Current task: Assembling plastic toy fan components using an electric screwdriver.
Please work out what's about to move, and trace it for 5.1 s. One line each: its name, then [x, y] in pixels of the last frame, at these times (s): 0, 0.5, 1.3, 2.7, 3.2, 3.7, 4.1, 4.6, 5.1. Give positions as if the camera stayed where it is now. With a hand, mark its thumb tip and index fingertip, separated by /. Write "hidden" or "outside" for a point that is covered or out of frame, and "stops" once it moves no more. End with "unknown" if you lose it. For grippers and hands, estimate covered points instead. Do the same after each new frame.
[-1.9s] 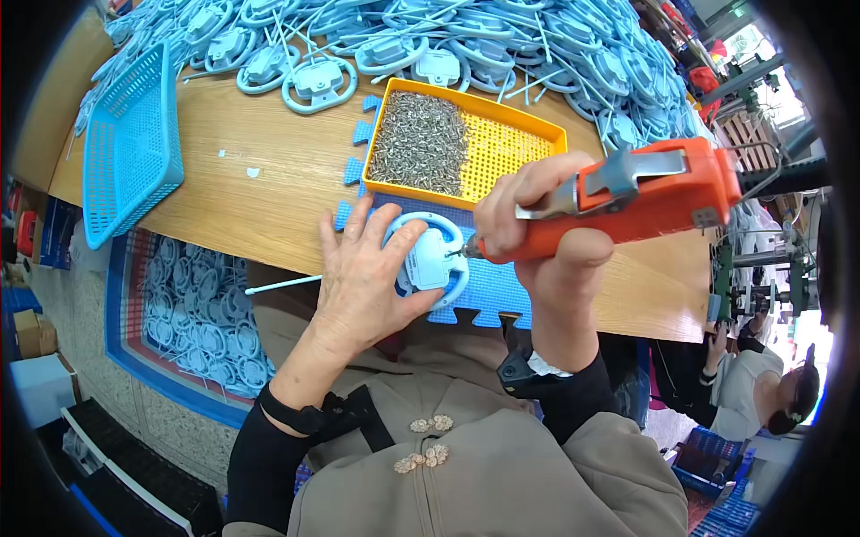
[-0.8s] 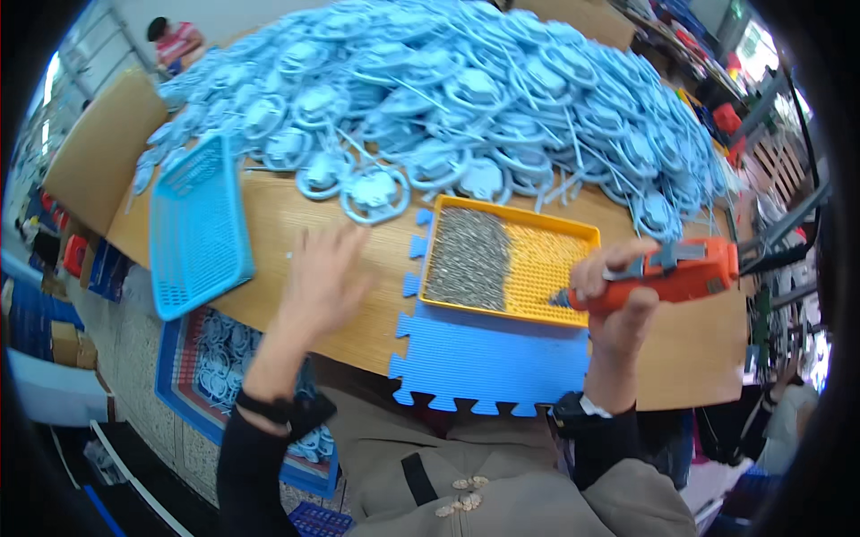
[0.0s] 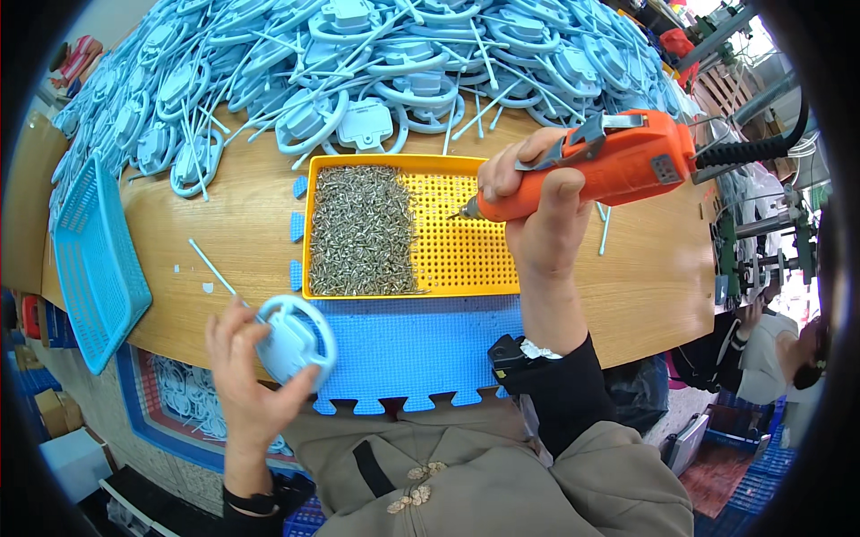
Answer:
orange electric screwdriver: [591, 168] [648, 227] [529, 383] [576, 206] [580, 216] [529, 143] [602, 169] [600, 234] [596, 245]
light blue plastic fan part: [294, 344] [373, 366] [377, 360] hidden hidden hidden hidden hidden hidden
light blue plastic fan part: [196, 161] [196, 161] [196, 161] [228, 227] [253, 315] [357, 358] stops
left hand: [298, 365]/[265, 332] [396, 384]/[363, 336] [413, 371]/[373, 329] [231, 244]/[213, 200] [265, 341]/[224, 295] [394, 265]/[391, 231] [374, 246]/[380, 224] [368, 302]/[397, 287] [372, 392]/[343, 335]
right hand: [572, 182]/[523, 151] [718, 281]/[575, 172] [446, 463]/[423, 321] [567, 268]/[489, 202] [561, 275]/[489, 214] [478, 179]/[421, 146] [624, 202]/[514, 150] [583, 302]/[502, 228] [570, 322]/[501, 233]

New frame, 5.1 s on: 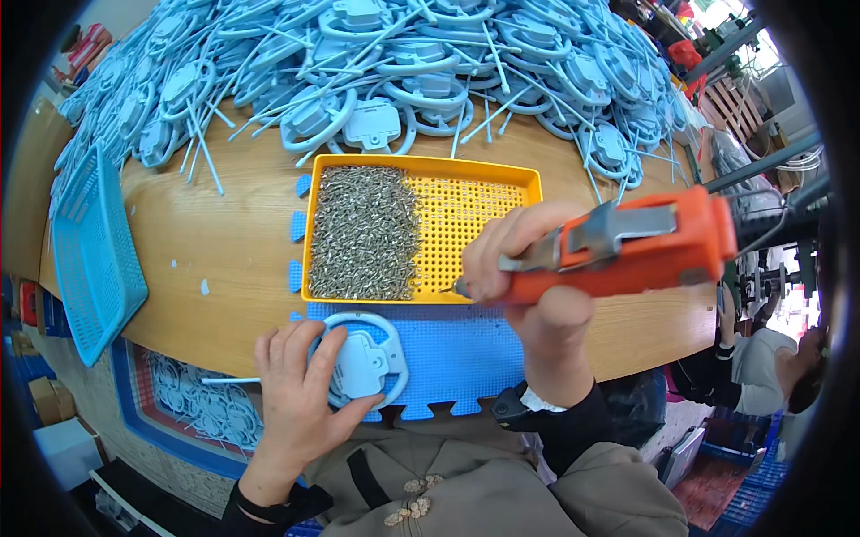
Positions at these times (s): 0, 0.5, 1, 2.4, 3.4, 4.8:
orange electric screwdriver: [611, 251] [563, 392] [528, 418] [585, 224] [643, 277] [364, 508]
light blue plastic fan part: [359, 362] [386, 348] hidden hidden hidden hidden
light blue plastic fan part: [372, 125] [372, 125] [372, 125] [372, 125] [395, 123] [373, 368]
left hand: [371, 396]/[344, 336] [397, 375]/[365, 327] unknown
right hand: [585, 329]/[513, 236] [507, 506]/[446, 320] [434, 510]/[404, 354] [528, 283]/[481, 213] [663, 317]/[586, 226] outside/[302, 435]

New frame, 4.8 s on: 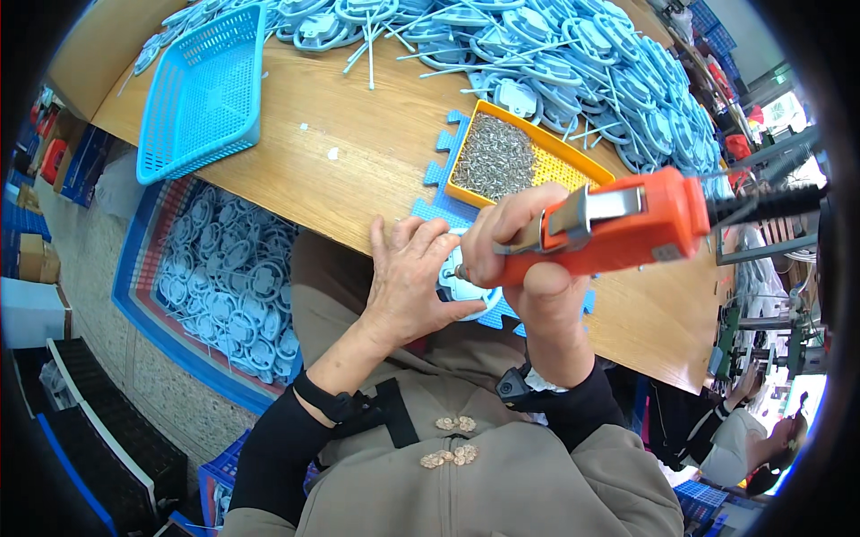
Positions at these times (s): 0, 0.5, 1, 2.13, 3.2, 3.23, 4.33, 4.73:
orange electric screwdriver: [598, 231] [582, 228] [595, 233] [621, 240] [608, 204] [616, 204] [634, 216] [634, 236]
light blue plastic fan part: [464, 275] [466, 276] [469, 277] [461, 275] [437, 254] [440, 255] [460, 248] [467, 258]
left hand: [477, 305]/[457, 240] [481, 307]/[462, 242] [480, 305]/[464, 241] [455, 309]/[440, 300] [397, 292]/[390, 275] [400, 290]/[393, 268] [477, 280]/[481, 270] [485, 277]/[474, 276]
right hand: [556, 291]/[505, 225] [527, 285]/[517, 231] [535, 288]/[509, 225] [636, 244]/[563, 204] [596, 211]/[547, 176] [604, 212]/[553, 175] [679, 254]/[608, 215] [656, 263]/[601, 224]

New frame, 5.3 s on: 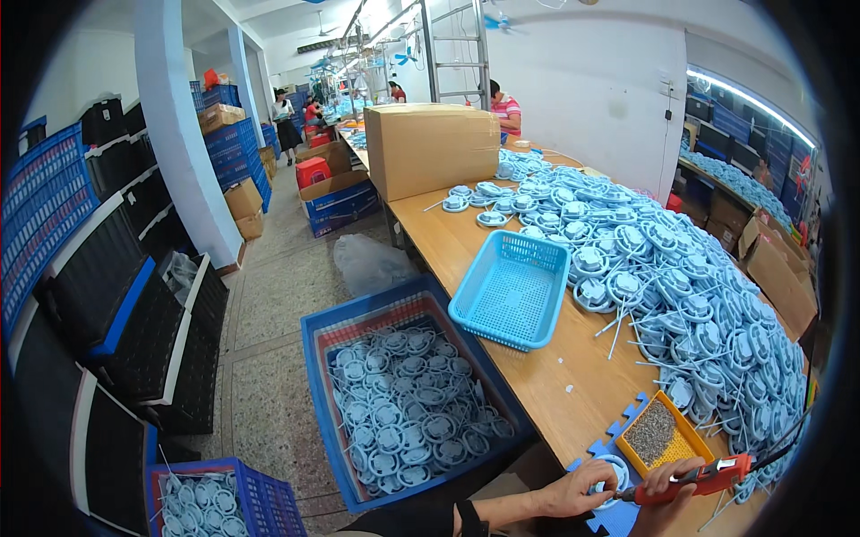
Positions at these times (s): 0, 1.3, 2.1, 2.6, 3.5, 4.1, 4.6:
orange electric screwdriver: [692, 481] [684, 482] [693, 491] [692, 488] [700, 466] [679, 433] [698, 460]
light blue plastic fan part: [606, 479] [607, 479] [608, 477] [608, 476] [605, 480] [598, 481] [571, 480]
left hand: [608, 495]/[606, 490] [590, 499]/[593, 493] [594, 507]/[590, 500] [590, 501]/[587, 496] [589, 501]/[605, 461] [594, 498]/[608, 462] [552, 496]/[568, 461]
right hand: [691, 493]/[684, 466] [687, 484]/[672, 471] [693, 499]/[681, 481] [691, 496]/[678, 479] [664, 467]/[670, 455] [630, 442]/[642, 440] [695, 460]/[679, 450]

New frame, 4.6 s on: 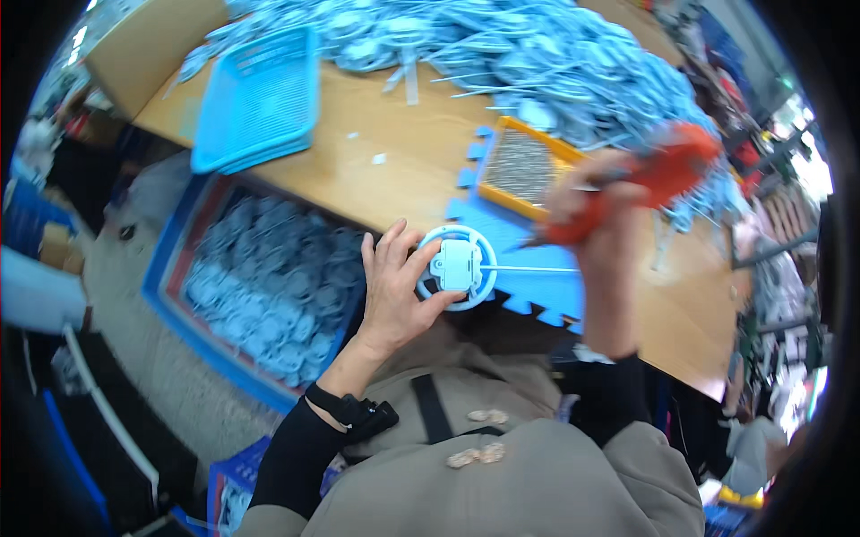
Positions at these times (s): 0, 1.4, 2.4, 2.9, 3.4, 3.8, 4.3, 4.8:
orange electric screwdriver: [632, 185] [614, 172] [635, 189] [639, 191] [640, 185] [633, 186] [628, 195] [621, 188]
left hand: [448, 296]/[436, 245] [330, 402]/[318, 393] [238, 409]/[241, 370] [231, 377]/[228, 357] [257, 385]/[238, 370] [242, 370]/[224, 355] [293, 367]/[272, 344] [358, 409]/[353, 404]
right hand: [630, 185]/[589, 176] [601, 179]/[593, 160] [623, 206]/[607, 169] [630, 206]/[614, 170] [625, 202]/[613, 169] [619, 195]/[610, 171] [617, 204]/[608, 179] [606, 197]/[595, 169]

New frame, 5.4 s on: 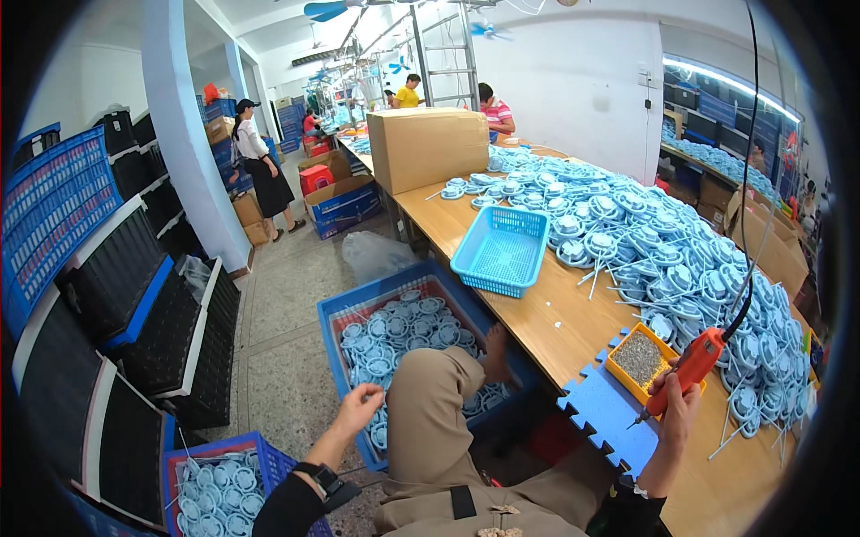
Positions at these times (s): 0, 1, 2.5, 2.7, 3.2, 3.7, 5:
orange electric screwdriver: [687, 371] [699, 384] [716, 382] [711, 384] [706, 363] [712, 364] [718, 374]
turquoise plastic basket: [501, 250] [501, 250] [442, 234] [453, 228] [508, 226] [487, 236] [487, 236]
bunch of light blue fan parts: [601, 246] [601, 246] [601, 246] [601, 246] [601, 246] [601, 246] [612, 299]
left hand: [382, 394]/[383, 392] [462, 352]/[457, 341] [476, 256]/[468, 254] [479, 252]/[475, 248] [530, 268]/[530, 263] [544, 261]/[547, 237] [613, 308]/[613, 279]
right hand: [672, 374]/[673, 362] [682, 390]/[686, 377] [693, 387]/[700, 379] [688, 390]/[696, 382] [683, 369]/[692, 366] [692, 371]/[698, 362] [701, 378]/[706, 368]

